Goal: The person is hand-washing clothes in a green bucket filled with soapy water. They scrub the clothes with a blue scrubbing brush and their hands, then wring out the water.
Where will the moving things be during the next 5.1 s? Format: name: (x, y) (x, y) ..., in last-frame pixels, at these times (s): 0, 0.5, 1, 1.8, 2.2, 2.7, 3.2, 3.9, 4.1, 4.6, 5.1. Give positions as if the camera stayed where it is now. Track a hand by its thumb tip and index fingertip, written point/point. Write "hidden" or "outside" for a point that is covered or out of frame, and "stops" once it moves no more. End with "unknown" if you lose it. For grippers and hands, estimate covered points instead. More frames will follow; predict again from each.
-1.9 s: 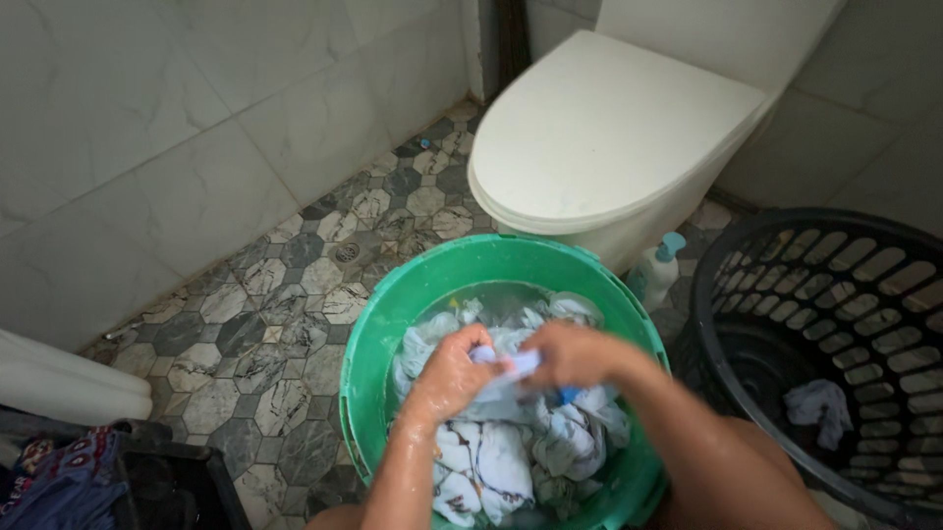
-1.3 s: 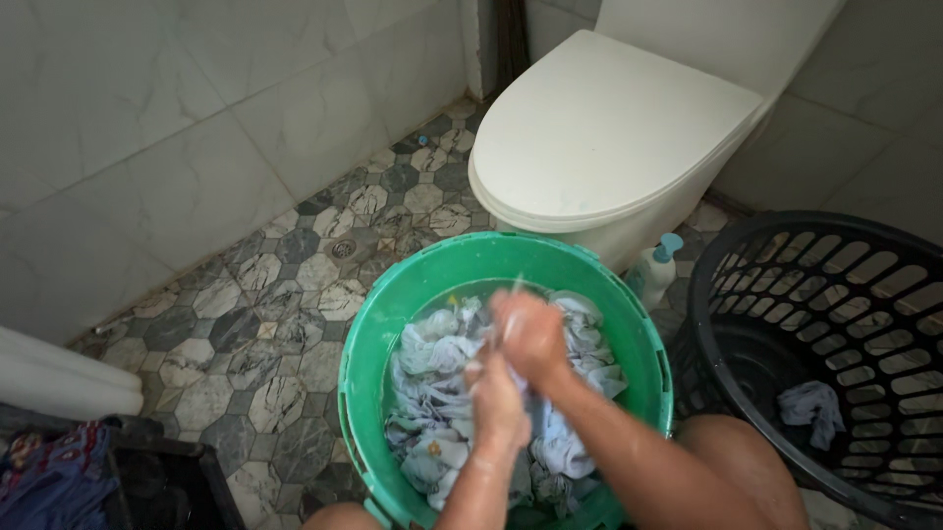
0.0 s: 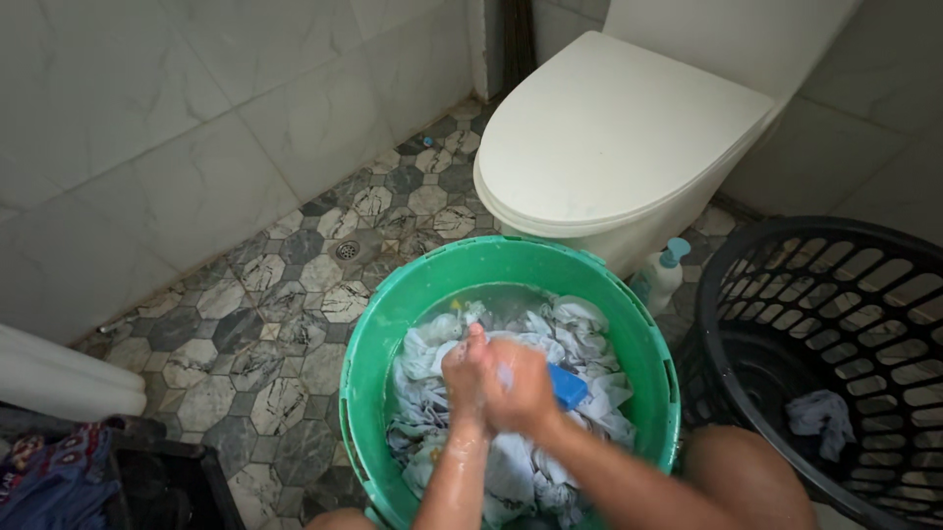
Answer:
small white printed garment: (504, 377) (545, 340) (521, 356) (490, 360) (503, 368) (503, 381) (484, 368) (530, 367) (562, 333) (507, 376) (537, 371)
left hand: (474, 327)/(489, 354) (536, 384)/(536, 378) (476, 330)/(502, 345) (459, 329)/(481, 348) (479, 335)/(503, 352) (471, 339)/(484, 347) (451, 327)/(470, 353) (533, 378)/(526, 366) (527, 374)/(521, 376) (509, 341)/(518, 351) (539, 395)/(530, 360)
right hand: (480, 357)/(486, 361) (573, 291)/(554, 276) (466, 385)/(483, 385) (500, 384)/(503, 376) (485, 358)/(489, 351) (509, 380)/(515, 376) (467, 392)/(481, 391) (535, 372)/(536, 363) (598, 282)/(595, 268) (487, 339)/(497, 349) (539, 354)/(525, 346)

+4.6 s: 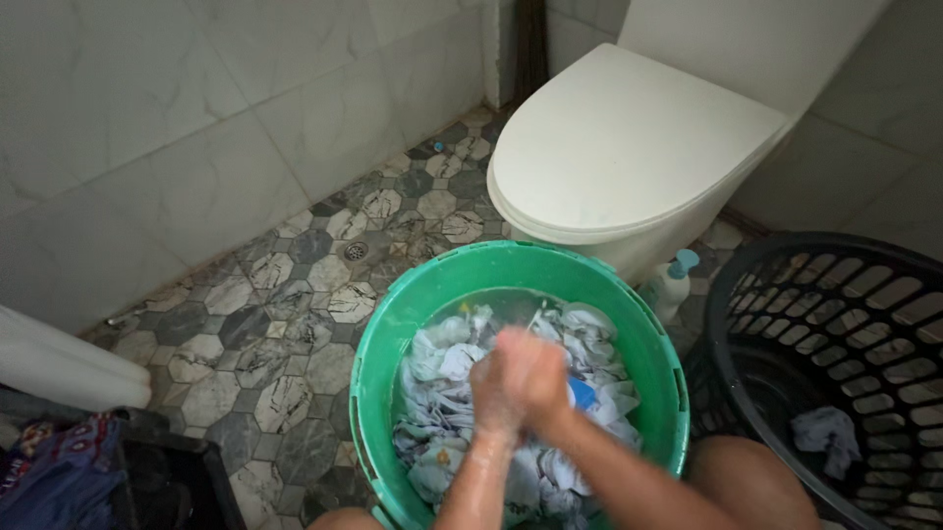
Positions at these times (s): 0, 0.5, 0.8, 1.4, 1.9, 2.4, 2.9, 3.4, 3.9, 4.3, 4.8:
small white printed garment: (516, 380) (546, 376) (530, 353) (529, 383) (560, 350) (519, 379) (576, 337) (523, 368) (536, 376) (536, 368) (524, 389)
left hand: (518, 345)/(527, 356) (548, 399)/(539, 364) (476, 334)/(508, 333) (506, 337)/(524, 354) (533, 356)/(531, 355) (511, 356)/(518, 356) (549, 388)/(541, 385) (497, 338)/(516, 357) (528, 395)/(521, 378) (495, 333)/(507, 332) (502, 332)/(523, 342)
right hand: (498, 343)/(507, 353) (550, 358)/(536, 350) (556, 332)/(561, 314) (514, 318)/(519, 314) (601, 284)/(605, 277) (494, 362)/(508, 379) (603, 285)/(611, 270) (489, 350)/(495, 341) (544, 361)/(533, 356) (556, 312)/(543, 326) (515, 334)/(518, 345)

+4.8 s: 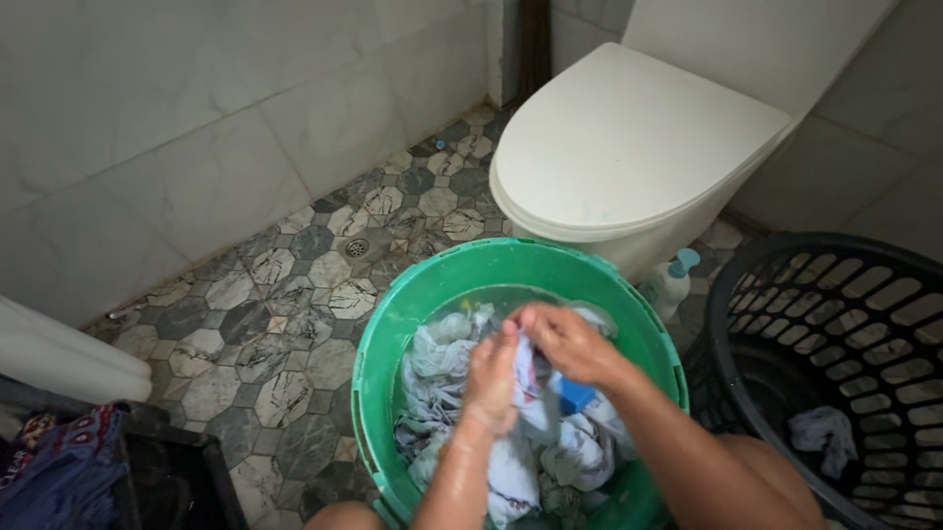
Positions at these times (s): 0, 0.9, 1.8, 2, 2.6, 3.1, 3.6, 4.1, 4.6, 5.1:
small white printed garment: (529, 383) (533, 356) (501, 356) (521, 375) (579, 342) (527, 377) (550, 368) (587, 324) (537, 377) (600, 383)
left hand: (507, 326)/(528, 336) (485, 332)/(500, 360) (499, 325)/(512, 329) (508, 337)/(523, 345) (572, 389)/(563, 376) (512, 342)/(529, 365) (546, 377)/(532, 363) (547, 380)/(538, 378) (506, 333)/(526, 333) (496, 327)/(512, 361)
right hand: (520, 328)/(523, 340) (491, 366)/(506, 385) (477, 390)/(501, 390) (504, 352)/(511, 351) (592, 290)/(595, 284) (512, 321)/(520, 335) (562, 366)/(556, 354) (629, 270)/(631, 259) (493, 344)/(512, 342) (497, 363)/(497, 364)

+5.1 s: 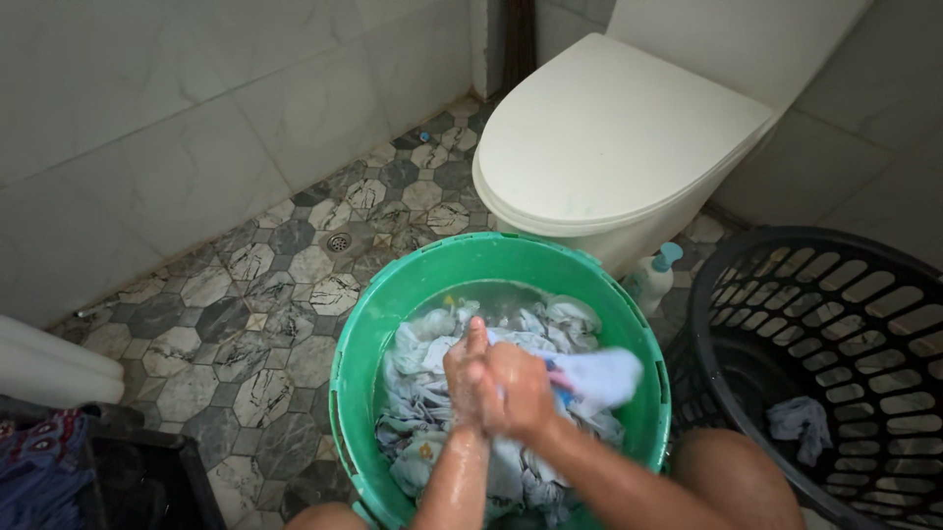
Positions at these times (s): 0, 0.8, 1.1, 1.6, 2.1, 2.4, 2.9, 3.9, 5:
small white printed garment: (582, 375) (533, 338) (528, 359) (515, 370) (527, 330) (518, 347) (513, 356) (522, 377) (524, 379)
left hand: (477, 321)/(493, 354) (477, 309)/(508, 314) (502, 315)/(529, 342) (488, 312)/(497, 336) (463, 308)/(491, 316) (502, 328)/(504, 328) (498, 326)/(514, 349) (513, 331)/(517, 321) (495, 332)/(521, 339)
right hand: (478, 358)/(478, 359) (576, 286)/(584, 282) (483, 339)/(498, 341) (548, 396)/(539, 375) (564, 323)/(571, 296) (498, 343)/(513, 345) (507, 316)/(514, 300) (507, 323)/(496, 330) (488, 330)/(508, 348)

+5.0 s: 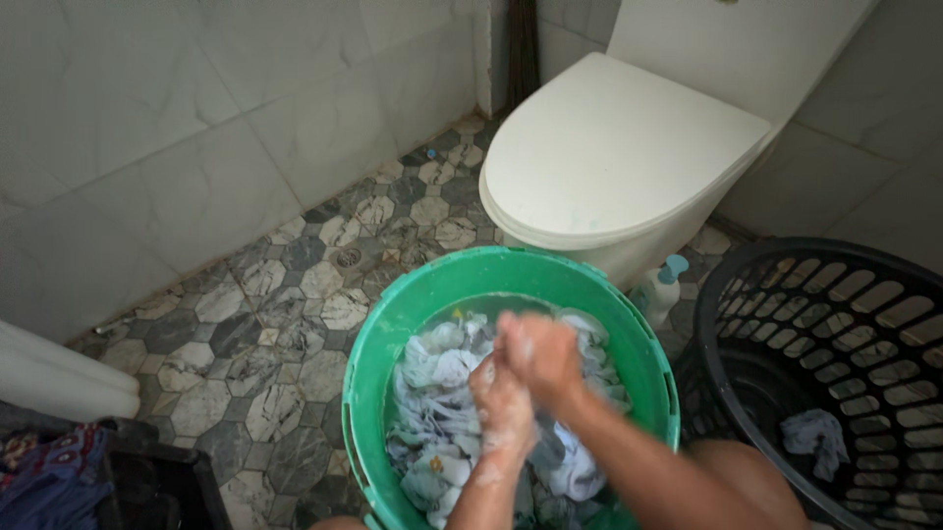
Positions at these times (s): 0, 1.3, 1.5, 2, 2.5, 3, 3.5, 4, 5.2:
small white printed garment: (530, 395) (534, 384) (531, 388) (549, 351) (510, 386) (552, 368) (521, 367) (527, 394) (511, 388)
left hand: (501, 348)/(527, 355) (504, 343)/(521, 344) (513, 333)/(528, 361) (504, 344)/(508, 338) (490, 348)/(512, 370) (535, 388)/(521, 368) (493, 337)/(515, 366) (498, 328)/(512, 343) (494, 330)/(499, 368)
right hand: (495, 346)/(514, 363) (513, 342)/(508, 343) (513, 312)/(512, 310) (595, 289)/(598, 276) (505, 367)/(509, 374) (586, 329)/(575, 323) (507, 315)/(517, 336) (543, 386)/(524, 362) (492, 383)/(501, 380)

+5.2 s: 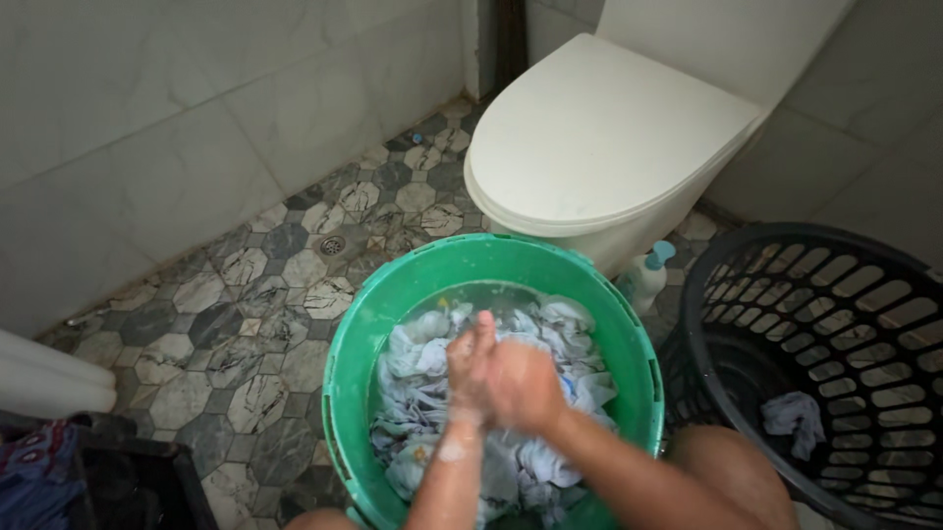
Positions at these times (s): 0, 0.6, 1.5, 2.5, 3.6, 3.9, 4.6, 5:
small white printed garment: (501, 375) (574, 321) (541, 340) (494, 362) (529, 330) (497, 367) (511, 374) (522, 382)
left hand: (484, 317)/(489, 356) (547, 386)/(543, 366) (482, 329)/(504, 329) (457, 320)/(489, 335) (521, 348)/(515, 355) (482, 325)/(501, 344) (474, 328)/(493, 343) (498, 335)/(516, 365)
right hand: (482, 371)/(491, 368) (630, 243)/(612, 253) (598, 299)/(593, 265) (510, 344)/(516, 335) (494, 337)/(501, 340) (503, 346)/(508, 342) (478, 347)/(499, 351) (512, 308)/(519, 330)

